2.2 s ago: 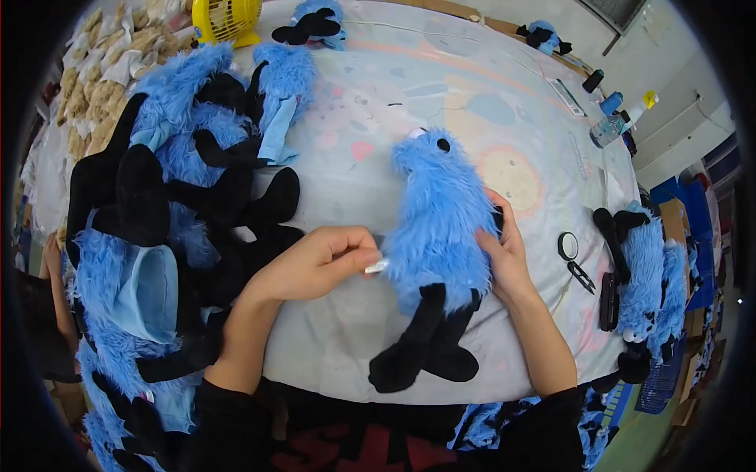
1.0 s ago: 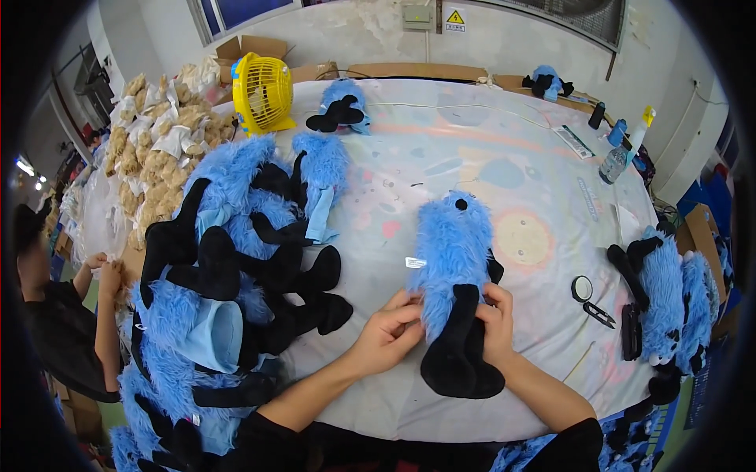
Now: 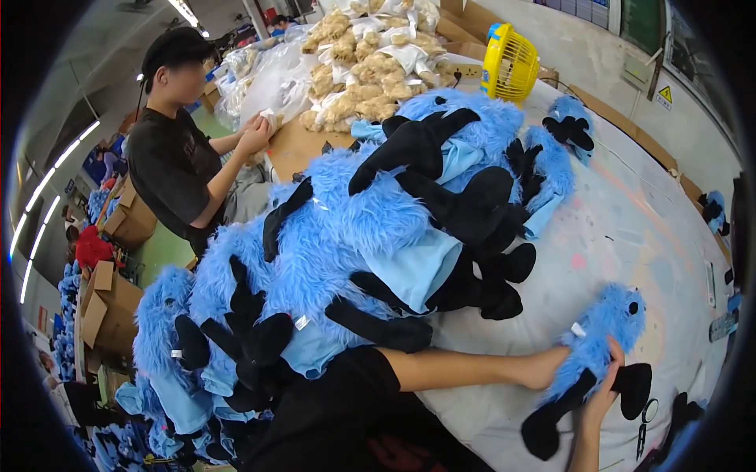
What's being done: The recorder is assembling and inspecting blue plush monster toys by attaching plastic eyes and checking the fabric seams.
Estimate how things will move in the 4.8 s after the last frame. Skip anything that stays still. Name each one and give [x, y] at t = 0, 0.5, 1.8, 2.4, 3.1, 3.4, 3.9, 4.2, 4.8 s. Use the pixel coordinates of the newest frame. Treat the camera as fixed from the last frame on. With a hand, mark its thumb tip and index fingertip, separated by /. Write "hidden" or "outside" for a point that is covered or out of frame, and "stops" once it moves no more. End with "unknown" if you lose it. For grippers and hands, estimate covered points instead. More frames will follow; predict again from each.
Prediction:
blue furry plush monster toy: [597, 345] [602, 342] [581, 328] [582, 326] [584, 340] [586, 349] [562, 369] [550, 418] [203, 262]
left hand: [575, 369]/[583, 367] [589, 344]/[594, 339] [503, 330]/[515, 299] outside [510, 418]/[517, 408] [496, 408]/[515, 393] [535, 337]/[542, 325] [566, 403]/[577, 381] [161, 243]/[172, 215]
right hand: [606, 362]/[603, 356] [617, 374]/[627, 357] [599, 351]/[605, 341] [594, 351]/[596, 345] [550, 399]/[571, 393] [546, 413]/[560, 409] [525, 440]/[518, 438] outside [506, 462]/[484, 453]

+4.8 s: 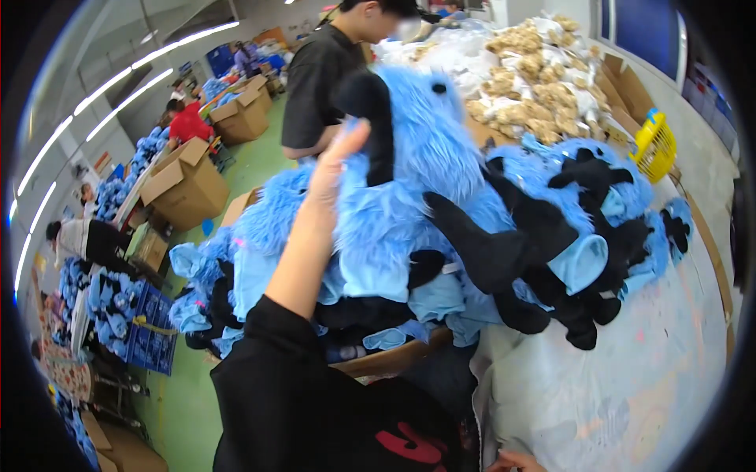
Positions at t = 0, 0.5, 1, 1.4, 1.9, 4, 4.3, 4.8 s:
blue furry plush monster toy: [402, 171] [222, 198] [223, 240] [223, 240] [223, 240] hidden hidden hidden
blue furry plush monster toy: hidden hidden hidden hidden hidden outside outside [490, 408]
blue furry plush monster toy: [274, 218] [274, 218] [274, 218] [284, 226] [335, 232] hidden hidden hidden
left hand: [362, 133]/[375, 117] [187, 187]/[207, 167] [208, 217]/[210, 206] [300, 187]/[299, 179] [285, 233]/[283, 217] outside outside [622, 369]/[621, 382]
right hand: outside/[483, 466] [516, 441]/[516, 419] [510, 440]/[507, 422] [512, 438]/[505, 424] [515, 427]/[505, 419] outside outside [499, 460]/[500, 450]

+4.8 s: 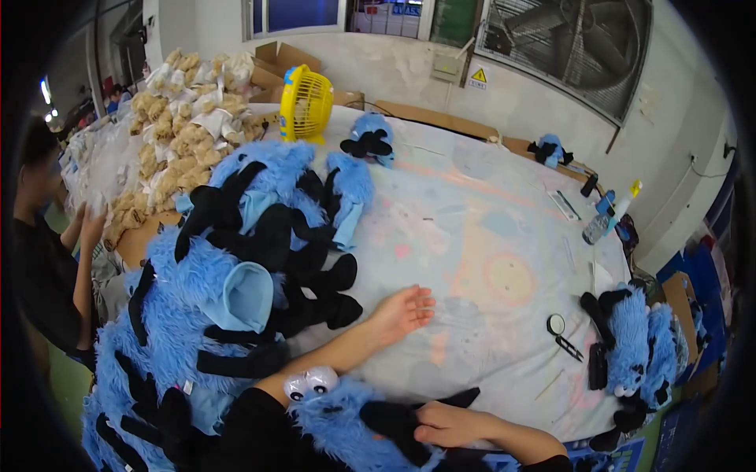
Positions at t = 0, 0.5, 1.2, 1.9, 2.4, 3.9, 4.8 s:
blue furry plush monster toy: [348, 425] [357, 414] [421, 365] [430, 360] [428, 360] [437, 375] [427, 393]
clear plastic film: [311, 380] [311, 380] [311, 380] [438, 305] [434, 300] [423, 293] [425, 299]
left hand: [415, 285]/[428, 290] [423, 284]/[436, 285] [415, 296]/[424, 278] [416, 299]/[431, 287] [414, 303]/[424, 288] [413, 287]/[416, 286] [419, 292]/[424, 293]
right hand: [410, 439]/[403, 431] [371, 403]/[366, 376] [435, 320]/[436, 302] [431, 328]/[439, 295] [430, 327]/[442, 293] [444, 332]/[432, 324] [427, 363]/[418, 350]

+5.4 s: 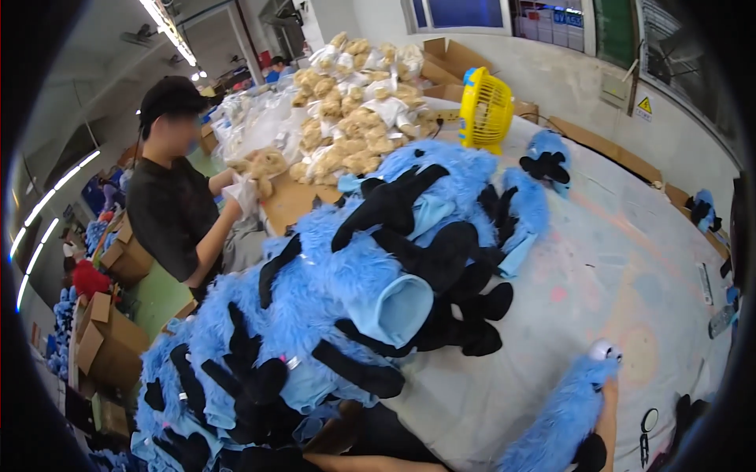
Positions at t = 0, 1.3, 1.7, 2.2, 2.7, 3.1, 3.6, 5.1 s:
blue furry plush monster toy: [565, 419] [545, 428] [543, 426] [535, 438] [531, 432] [531, 436] [535, 438] [529, 426]
left hand: outside [575, 377]/[589, 351] [567, 380]/[582, 354] [565, 380]/[576, 356] [552, 384]/[560, 367] [545, 394]/[549, 381] [534, 408]/[565, 390] [545, 391]/[557, 381]
right hand: [576, 384]/[578, 368] [585, 384]/[591, 369] [593, 377]/[585, 362] [571, 392]/[577, 373] [555, 391]/[562, 378] [560, 390]/[566, 381] [558, 404]/[566, 398] [558, 384]/[575, 360]

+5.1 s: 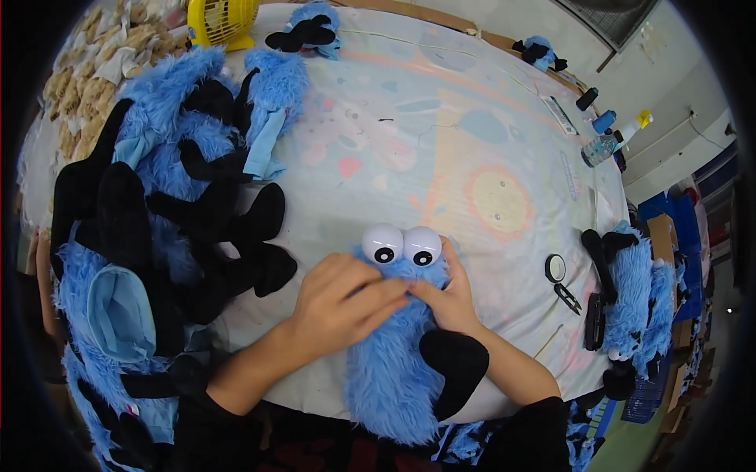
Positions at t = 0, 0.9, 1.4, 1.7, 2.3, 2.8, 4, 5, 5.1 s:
blue furry plush monster toy: [396, 348] [392, 340] [387, 345] [391, 346] [382, 358] [385, 356] [287, 207] [386, 267] [404, 255]
left hand: [389, 299]/[395, 285] [397, 304]/[382, 266] [391, 293]/[372, 269] [382, 279]/[377, 278] [388, 290]/[381, 280] [395, 300]/[386, 284] [247, 187]/[247, 155] [347, 258]/[357, 197] [364, 275]/[377, 204]
right hand: [405, 279]/[415, 239] [428, 266]/[432, 229] [417, 274]/[420, 231] [414, 268]/[423, 227] [407, 285]/[408, 281] [412, 278]/[411, 282] [434, 291]/[425, 270] [428, 252]/[404, 242] [434, 251]/[407, 240]

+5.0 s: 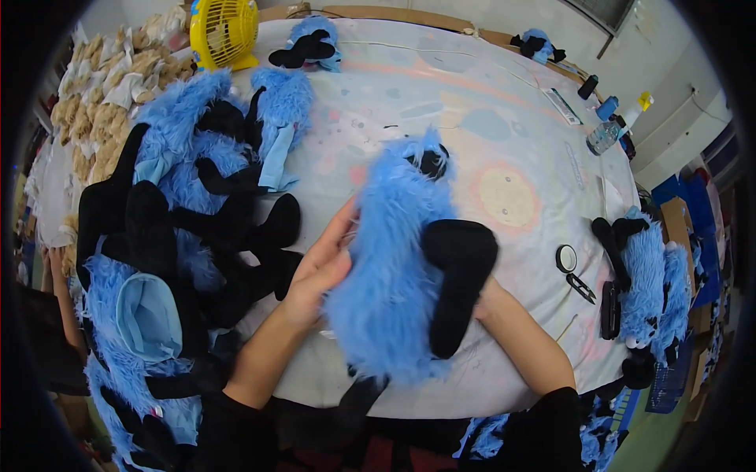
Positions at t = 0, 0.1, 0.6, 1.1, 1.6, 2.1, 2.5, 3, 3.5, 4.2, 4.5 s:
blue furry plush monster toy: [396, 265] [412, 253] [459, 238] [467, 227] [435, 224] [438, 227] [446, 216] [454, 215] [425, 213] [414, 215] [417, 209]
left hand: [357, 257]/[364, 201] [373, 272]/[382, 206] [392, 292]/[397, 294] [391, 279]/[402, 282] [394, 275]/[399, 253] [410, 296]/[413, 285] [396, 282]/[390, 264] [425, 276]/[428, 276] [414, 266]/[430, 237] [423, 283]/[427, 278] [414, 274]/[413, 267]
right hand: [435, 248]/[413, 241] [441, 247]/[416, 239] [478, 223]/[465, 203] [489, 212]/[480, 194] [456, 222]/[466, 203] [454, 218]/[469, 201] [479, 203]/[484, 197] [495, 208]/[506, 188] [482, 269]/[484, 231] [451, 282]/[445, 263] [464, 261]/[457, 246]

